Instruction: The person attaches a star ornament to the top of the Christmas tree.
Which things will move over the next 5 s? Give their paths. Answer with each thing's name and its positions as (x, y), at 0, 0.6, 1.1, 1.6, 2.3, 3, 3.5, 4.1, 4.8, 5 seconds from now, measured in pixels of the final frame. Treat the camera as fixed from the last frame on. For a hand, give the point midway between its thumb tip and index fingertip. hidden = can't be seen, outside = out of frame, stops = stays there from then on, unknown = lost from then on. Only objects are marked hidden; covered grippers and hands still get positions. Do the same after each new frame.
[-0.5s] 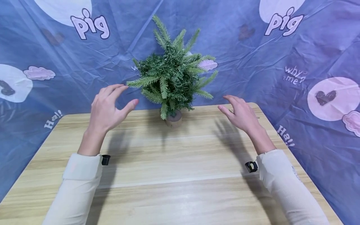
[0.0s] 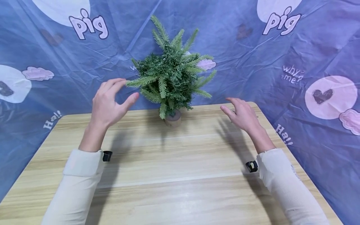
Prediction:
left hand: (135, 86) (140, 77) (142, 70) (144, 67) (151, 60) (164, 61) (167, 66) (167, 68) unknown
right hand: (229, 102) (231, 103) (232, 105) (233, 105) (236, 107) (240, 109) (242, 112) (250, 115) (254, 118) (254, 118)

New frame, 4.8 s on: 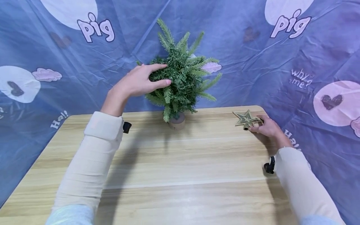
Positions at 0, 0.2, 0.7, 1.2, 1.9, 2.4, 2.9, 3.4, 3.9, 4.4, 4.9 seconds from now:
gold star tree topper: (246, 119) (246, 120) (247, 120) (246, 120) (245, 117) (242, 112) (241, 108) (239, 105) (237, 99) (237, 95) (237, 89)
right hand: (260, 122) (260, 122) (258, 125) (259, 123) (257, 119) (254, 114) (254, 112) (250, 108) (249, 103) (248, 100) (248, 95)

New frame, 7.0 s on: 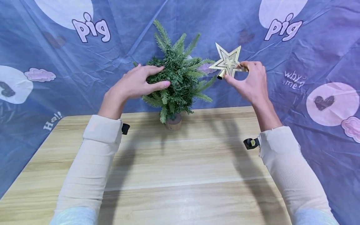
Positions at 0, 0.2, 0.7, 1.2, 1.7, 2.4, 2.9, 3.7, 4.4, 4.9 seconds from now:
gold star tree topper: (228, 62) (228, 60) (230, 51) (226, 48) (220, 44) (214, 40) (211, 36) (203, 35) (195, 32) (187, 27)
right hand: (238, 69) (237, 67) (240, 58) (235, 54) (229, 50) (224, 47) (220, 44) (212, 42) (204, 39) (197, 33)

